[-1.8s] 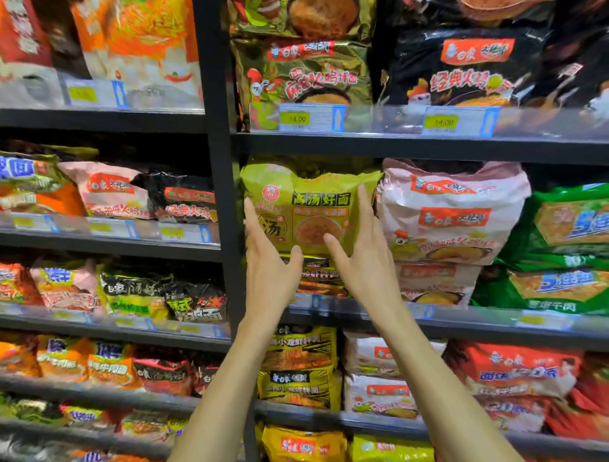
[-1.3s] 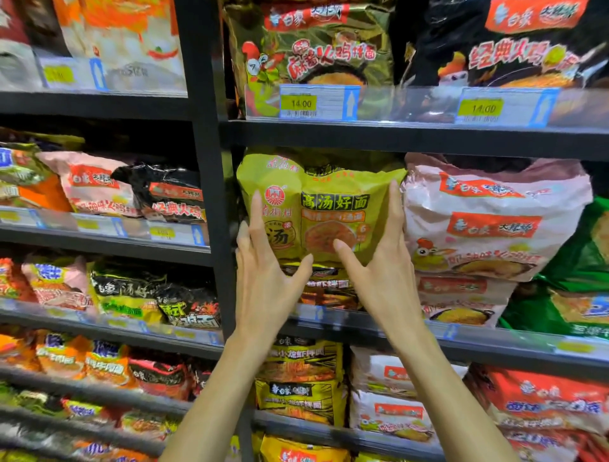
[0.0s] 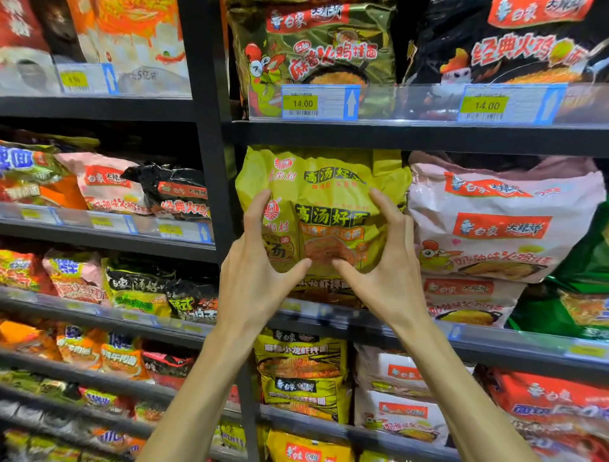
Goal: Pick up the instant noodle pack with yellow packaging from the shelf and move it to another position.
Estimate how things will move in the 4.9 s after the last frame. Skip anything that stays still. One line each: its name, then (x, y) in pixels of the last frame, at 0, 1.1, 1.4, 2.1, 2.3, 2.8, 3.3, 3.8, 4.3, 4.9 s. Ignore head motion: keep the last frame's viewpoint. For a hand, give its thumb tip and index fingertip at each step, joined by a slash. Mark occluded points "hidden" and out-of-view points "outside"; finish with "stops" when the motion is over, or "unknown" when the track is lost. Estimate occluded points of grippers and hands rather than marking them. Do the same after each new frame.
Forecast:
yellow instant noodle pack: (324, 214) (310, 242) (304, 279) outside hidden hidden hidden hidden hidden outside
left hand: (311, 260)/(266, 187) (280, 302)/(226, 229) (265, 354)/(200, 279) outside unknown
right hand: (334, 259)/(373, 188) (331, 319)/(363, 249) (334, 382)/(378, 308) outside unknown

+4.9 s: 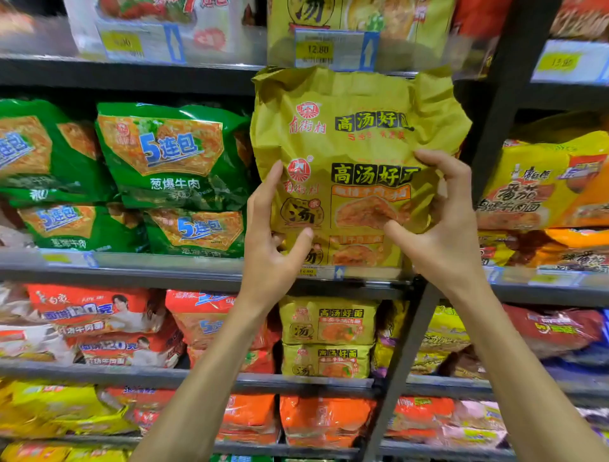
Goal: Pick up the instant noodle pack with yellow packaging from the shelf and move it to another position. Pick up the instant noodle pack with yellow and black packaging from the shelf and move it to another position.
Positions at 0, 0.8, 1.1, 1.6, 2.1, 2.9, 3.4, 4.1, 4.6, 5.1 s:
yellow instant noodle pack: (354, 157) (345, 160) (343, 160) (348, 165) (347, 165) (344, 169) stops
left hand: (305, 226)/(276, 163) (313, 225)/(285, 168) (308, 223)/(281, 165) (310, 204)/(289, 144) (310, 196)/(288, 140) (292, 226)/(286, 165) (264, 270)/(273, 238) (317, 272)/(326, 230) (527, 270)/(514, 213) outside
right hand: (383, 222)/(415, 157) (373, 222)/(406, 167) (372, 215)/(401, 157) (372, 181)/(417, 124) (373, 183)/(422, 123) (382, 236)/(401, 178) (361, 297)/(372, 252) (422, 322)/(430, 273) outside outside

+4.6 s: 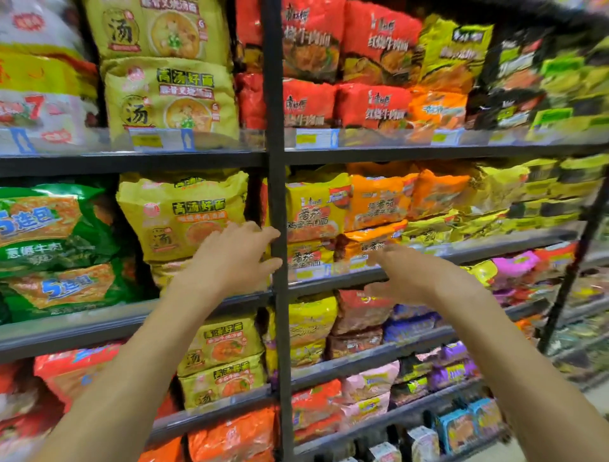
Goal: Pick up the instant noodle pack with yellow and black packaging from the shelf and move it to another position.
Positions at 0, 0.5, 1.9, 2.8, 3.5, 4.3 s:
left hand: (284, 258)/(282, 228) (407, 269)/(396, 241) (475, 225)/(465, 210) (463, 131)/(449, 123) (446, 66)/(438, 22) (447, 72)/(439, 18)
right hand: (366, 284)/(364, 257) (482, 307)/(474, 277) (509, 235)/(497, 218) (492, 148)/(475, 134) (481, 67)/(496, 27) (455, 80)/(486, 25)

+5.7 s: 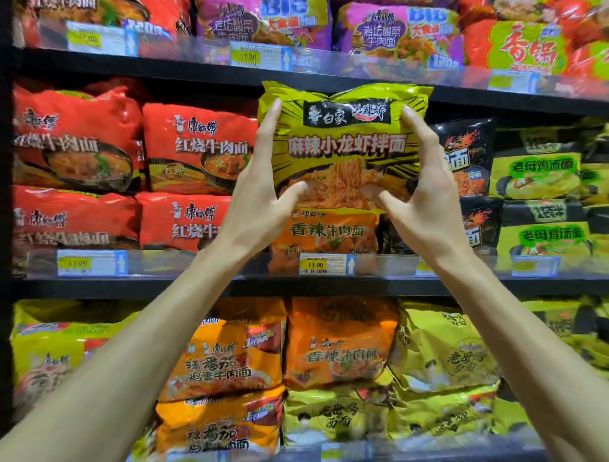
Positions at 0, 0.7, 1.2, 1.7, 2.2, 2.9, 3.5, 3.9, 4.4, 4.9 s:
yellow and black instant noodle pack: (344, 148) (327, 154) outside hidden hidden hidden hidden hidden hidden outside
left hand: (304, 183)/(275, 105) (263, 220)/(214, 106) unknown
right hand: (370, 189)/(408, 114) (362, 211)/(422, 95) outside/(117, 398) unknown

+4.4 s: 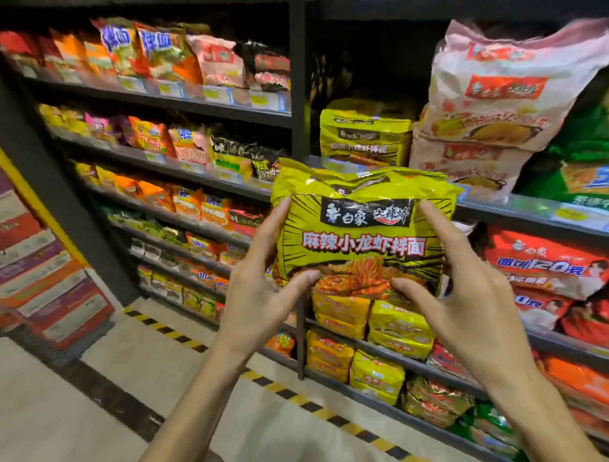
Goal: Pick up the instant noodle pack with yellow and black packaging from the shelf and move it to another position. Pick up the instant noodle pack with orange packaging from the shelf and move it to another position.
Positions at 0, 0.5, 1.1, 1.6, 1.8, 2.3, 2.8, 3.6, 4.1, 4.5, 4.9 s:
yellow and black instant noodle pack: (362, 233) (365, 124) (368, 80) (371, 78) (371, 81) (370, 80) (368, 82) stops
left hand: (315, 270)/(284, 198) (326, 168)/(300, 107) (332, 121)/(313, 64) (340, 107)/(322, 60) (344, 107)/(324, 66) (343, 104)/(325, 67) (342, 115)/(325, 77) (337, 137)/(331, 97) (346, 183)/(352, 157) (396, 199)/(406, 182) (514, 257)/(517, 233)
right hand: (392, 288)/(423, 203) (393, 174)/(414, 111) (400, 127)/(408, 76) (401, 118)/(410, 67) (393, 122)/(407, 72) (390, 115)/(408, 67) (386, 119)/(405, 73) (383, 137)/(397, 89) (385, 200)/(397, 173) (425, 223)/(444, 194) (586, 322)/outside

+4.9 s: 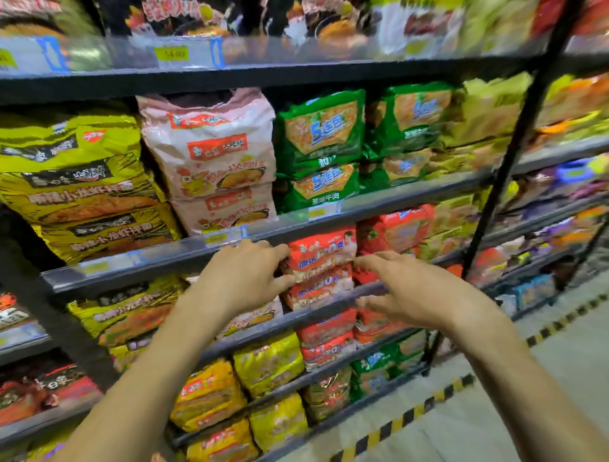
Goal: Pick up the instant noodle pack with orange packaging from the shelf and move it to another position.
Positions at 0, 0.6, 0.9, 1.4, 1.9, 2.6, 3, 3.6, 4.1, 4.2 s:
left hand: (298, 275)/(291, 252) (597, 309)/(568, 268) outside outside outside outside outside outside outside outside
right hand: (357, 296)/(351, 252) outside outside outside outside outside outside outside outside outside

